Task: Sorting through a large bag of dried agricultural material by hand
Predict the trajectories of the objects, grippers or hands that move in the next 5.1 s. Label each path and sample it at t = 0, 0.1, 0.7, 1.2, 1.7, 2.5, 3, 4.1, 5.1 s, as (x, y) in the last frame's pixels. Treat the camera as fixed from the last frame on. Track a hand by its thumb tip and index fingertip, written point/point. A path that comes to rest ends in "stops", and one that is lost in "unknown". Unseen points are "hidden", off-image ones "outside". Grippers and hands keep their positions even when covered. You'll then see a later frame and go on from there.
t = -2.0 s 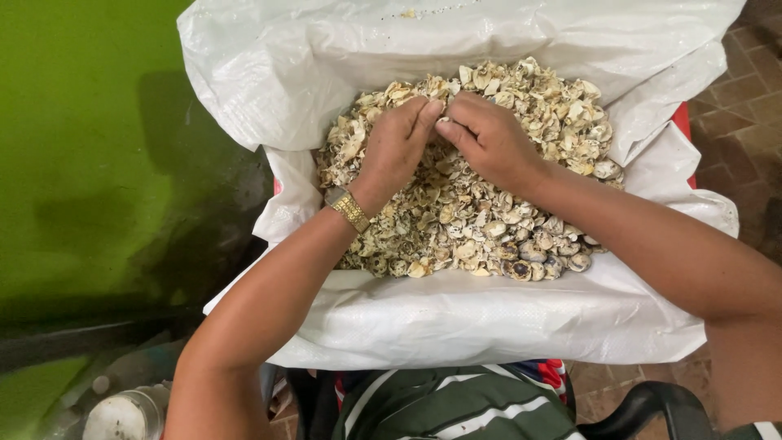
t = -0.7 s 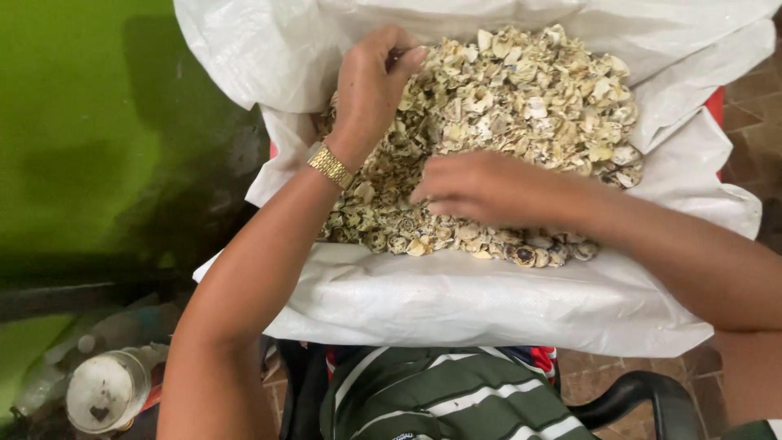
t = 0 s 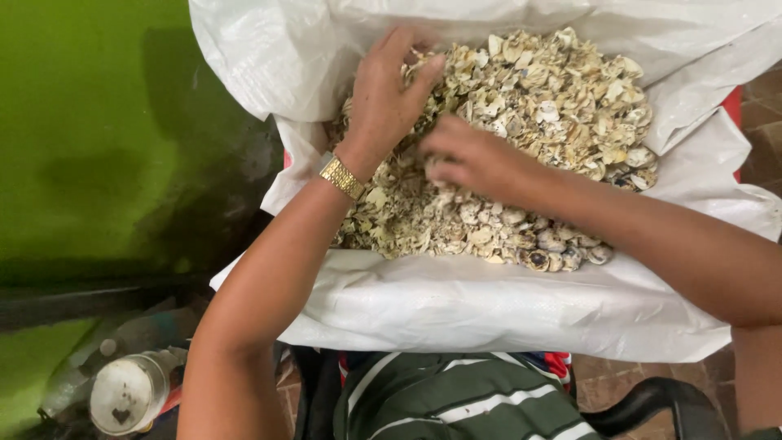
pale dried husk pieces: (435, 172) (457, 134) (478, 76) (469, 95) (471, 107) (467, 93) (465, 89) (468, 98) (454, 80)
left hand: (443, 53)/(440, 48) (445, 54)/(450, 50) (471, 89)/(463, 68) (459, 101)/(468, 68) (471, 103)/(468, 85) (468, 104)/(456, 98) (464, 98)/(460, 82) (465, 97)/(467, 119) (441, 65)/(448, 86)
right hand: (426, 170)/(418, 166) (458, 112)/(453, 110) (486, 86)/(473, 80) (478, 87)/(476, 98) (472, 92)/(463, 107) (477, 83)/(454, 119) (472, 97)/(452, 112) (464, 105)/(453, 79) (476, 97)/(464, 83)

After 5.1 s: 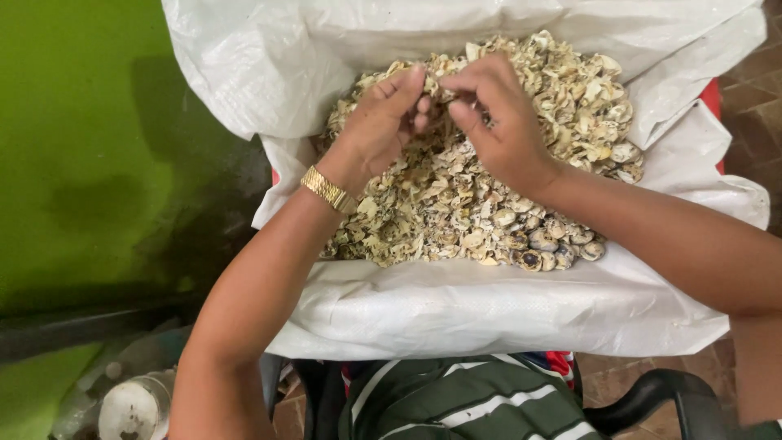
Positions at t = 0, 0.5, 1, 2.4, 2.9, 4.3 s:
left hand: (420, 72)/(428, 92) (422, 85)/(434, 77) (432, 90)/(426, 100) (468, 122)/(458, 86) (444, 101)/(424, 112) (396, 73)/(409, 84)
right hand: (454, 102)/(442, 88) (410, 239)/(387, 239) (415, 220)/(401, 217) (450, 96)/(458, 102) (448, 105)/(446, 109) (433, 137)/(428, 145)

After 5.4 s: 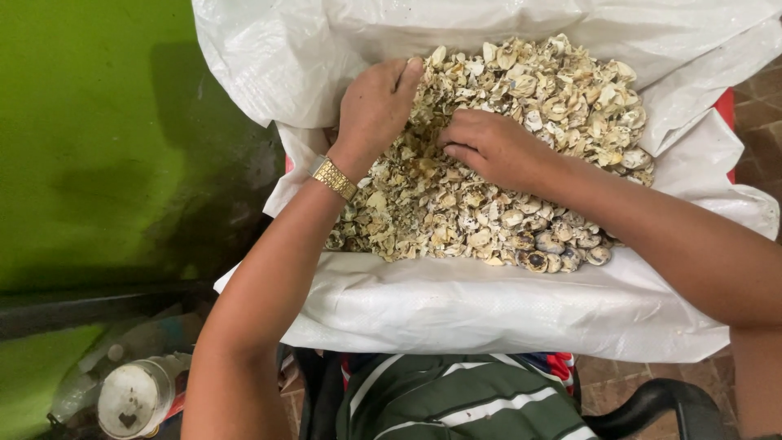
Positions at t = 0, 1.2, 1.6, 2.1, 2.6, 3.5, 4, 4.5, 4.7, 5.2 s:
left hand: (420, 60)/(406, 98) (429, 103)/(426, 94) (409, 90)/(420, 89) (436, 107)/(431, 115) (425, 104)/(433, 103) (441, 88)/(433, 71) (429, 100)/(427, 90) (437, 106)/(429, 102) (433, 106)/(423, 109) (419, 189)/(415, 183)
right hand: (448, 148)/(442, 151) (438, 247)/(413, 204) (470, 171)/(456, 165) (477, 125)/(489, 130) (465, 135)/(454, 131) (408, 234)/(372, 239) (378, 229)/(369, 236) (474, 159)/(457, 143) (471, 173)/(465, 157) (468, 154)/(470, 160)

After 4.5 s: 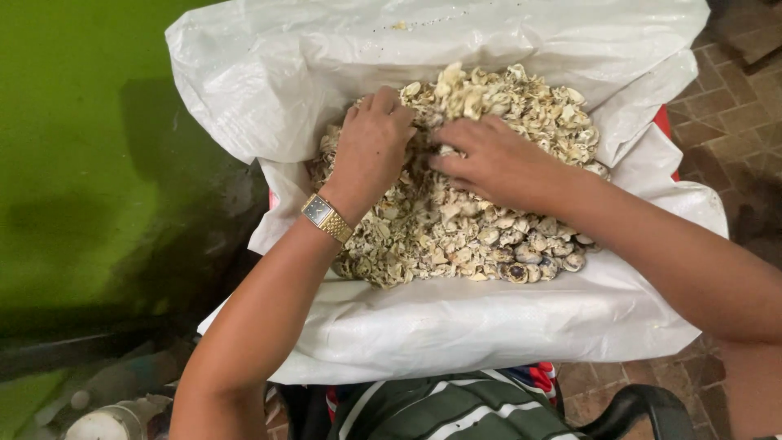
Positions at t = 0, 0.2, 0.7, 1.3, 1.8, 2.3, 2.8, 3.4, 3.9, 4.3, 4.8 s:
left hand: (410, 131)/(402, 128) (406, 131)/(397, 134) (398, 210)/(393, 205) (414, 139)/(417, 157) (412, 139)/(419, 139) (407, 117)/(419, 122) (410, 123)/(424, 146) (426, 137)/(438, 140) (413, 122)/(430, 127) (389, 117)/(385, 145) (396, 114)/(388, 139)
right hand: (450, 178)/(432, 164) (448, 191)/(441, 177) (444, 173)/(445, 179) (442, 143)/(449, 150) (466, 140)/(456, 144) (486, 135)/(452, 115) (455, 159)/(465, 147) (478, 149)/(455, 145) (479, 149)/(452, 135) (452, 178)/(457, 167) (409, 150)/(413, 158)

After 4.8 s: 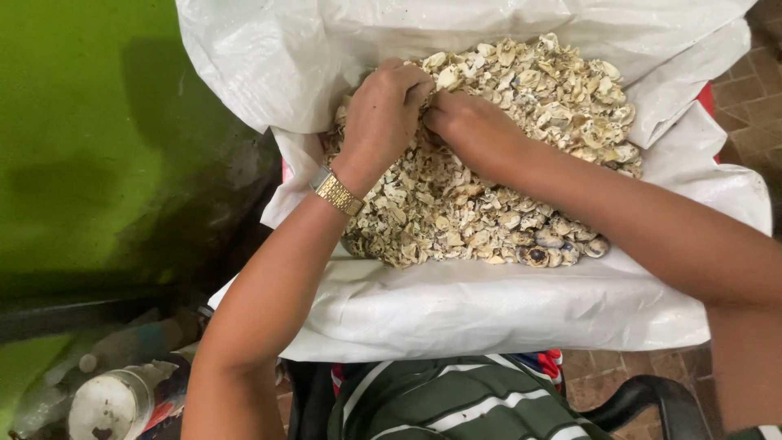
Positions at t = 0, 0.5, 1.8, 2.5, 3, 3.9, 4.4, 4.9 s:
small clump of dried husks: hidden hidden hidden hidden (458, 83) (466, 94) (472, 111) (467, 93)
left hand: (419, 87)/(410, 113) (461, 118)/(436, 142) (430, 62)/(437, 82) (422, 53)/(402, 104) (451, 91)/(454, 78) (460, 87)/(462, 71) (458, 94)/(459, 82) (470, 103)/(469, 89)
right hand: (431, 126)/(434, 135) (454, 113)/(465, 127) (451, 132)/(441, 107) (405, 251)/(371, 249) (456, 102)/(458, 115) (468, 90)/(466, 97) (486, 73)/(456, 96) (475, 95)/(464, 76)

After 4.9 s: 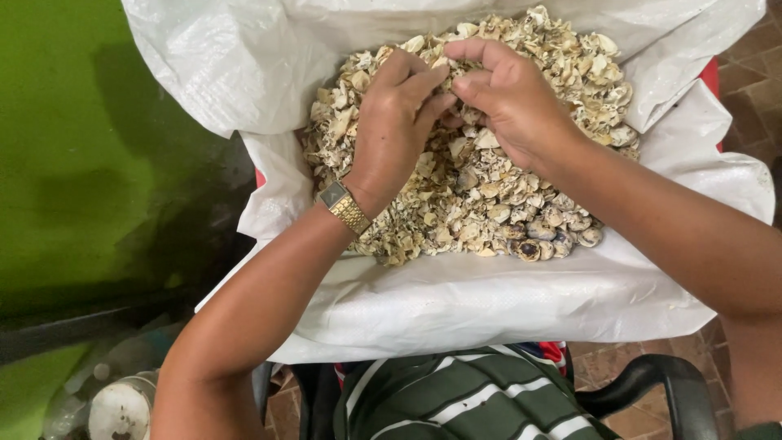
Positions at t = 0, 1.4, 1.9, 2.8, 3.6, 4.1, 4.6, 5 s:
left hand: (452, 91)/(449, 76) (431, 78)/(427, 88) (432, 82)/(437, 89) (428, 70)/(427, 88) (438, 71)/(448, 84) (410, 53)/(413, 89) (412, 66)/(413, 76) (458, 105)/(456, 89)
right hand: (455, 84)/(444, 61) (437, 85)/(432, 75) (441, 86)/(434, 73) (442, 75)/(425, 66) (328, 246)/(332, 235) (359, 210)/(328, 198) (387, 189)/(400, 199) (461, 70)/(464, 85)

